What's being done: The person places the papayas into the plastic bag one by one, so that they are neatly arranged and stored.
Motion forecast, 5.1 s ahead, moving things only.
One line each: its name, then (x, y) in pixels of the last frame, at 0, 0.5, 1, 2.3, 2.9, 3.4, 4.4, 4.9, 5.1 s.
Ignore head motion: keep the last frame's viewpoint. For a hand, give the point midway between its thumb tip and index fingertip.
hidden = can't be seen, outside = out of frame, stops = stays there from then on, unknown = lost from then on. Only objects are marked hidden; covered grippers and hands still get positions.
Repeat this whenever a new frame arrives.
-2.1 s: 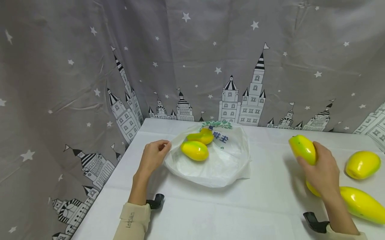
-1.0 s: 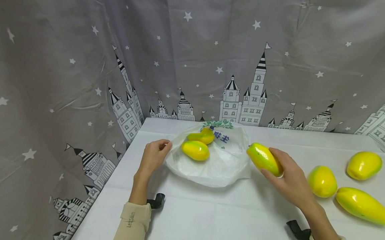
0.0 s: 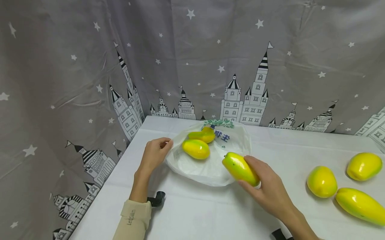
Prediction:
yellow papaya with green streak: (241, 169) (229, 169) (215, 168) (195, 160) (195, 159) (192, 160) (192, 164) stops
right hand: (234, 170) (222, 170) (208, 169) (189, 159) (188, 160) (186, 160) (186, 164) stops

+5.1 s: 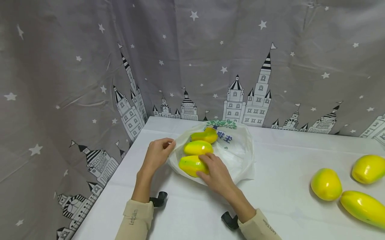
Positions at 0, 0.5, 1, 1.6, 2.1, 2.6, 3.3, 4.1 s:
right hand: (190, 165) (190, 165) (190, 163) (192, 165) (203, 165) (222, 168) (262, 175) (311, 175)

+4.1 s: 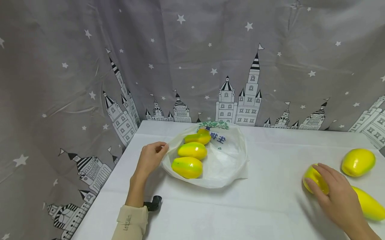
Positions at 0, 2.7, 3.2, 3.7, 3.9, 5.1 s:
plump yellow papaya: (359, 162) hidden hidden hidden (358, 153) (311, 157)
long yellow papaya: (365, 203) (365, 203) (365, 203) (358, 200) (355, 199) (352, 201)

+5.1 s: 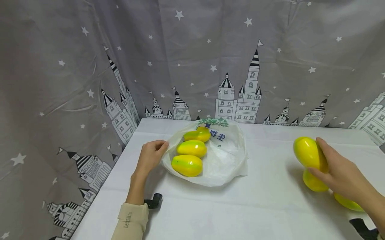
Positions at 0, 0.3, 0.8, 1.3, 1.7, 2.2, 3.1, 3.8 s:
plump yellow papaya: (310, 155) (305, 156) (293, 160) (278, 161) (267, 160) (251, 156) (231, 145) (223, 140)
right hand: (303, 152) (298, 154) (288, 160) (273, 162) (261, 161) (247, 158) (228, 146) (219, 141)

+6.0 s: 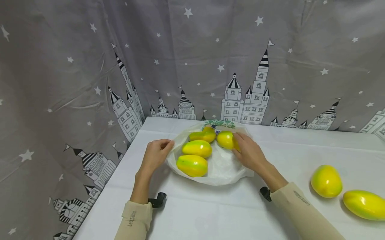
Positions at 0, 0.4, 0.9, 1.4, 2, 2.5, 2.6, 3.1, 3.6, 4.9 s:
right hand: (226, 142) (226, 147) (238, 154) (258, 162) (276, 170) (296, 174) (301, 175) (310, 181) (310, 188) (312, 181)

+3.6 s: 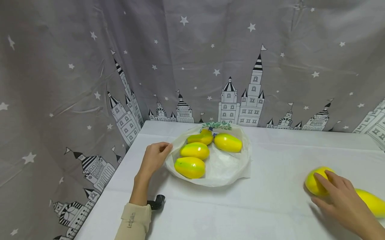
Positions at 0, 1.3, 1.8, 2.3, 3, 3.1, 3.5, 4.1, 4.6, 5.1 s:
oval yellow papaya: (320, 181) (317, 183) (317, 183) (317, 183) (317, 180) (317, 180) (313, 179) (299, 176) (282, 171) (269, 168)
right hand: (305, 187) (307, 181) (308, 181) (308, 181) (308, 180) (308, 179) (305, 177) (289, 175) (274, 171) (261, 168)

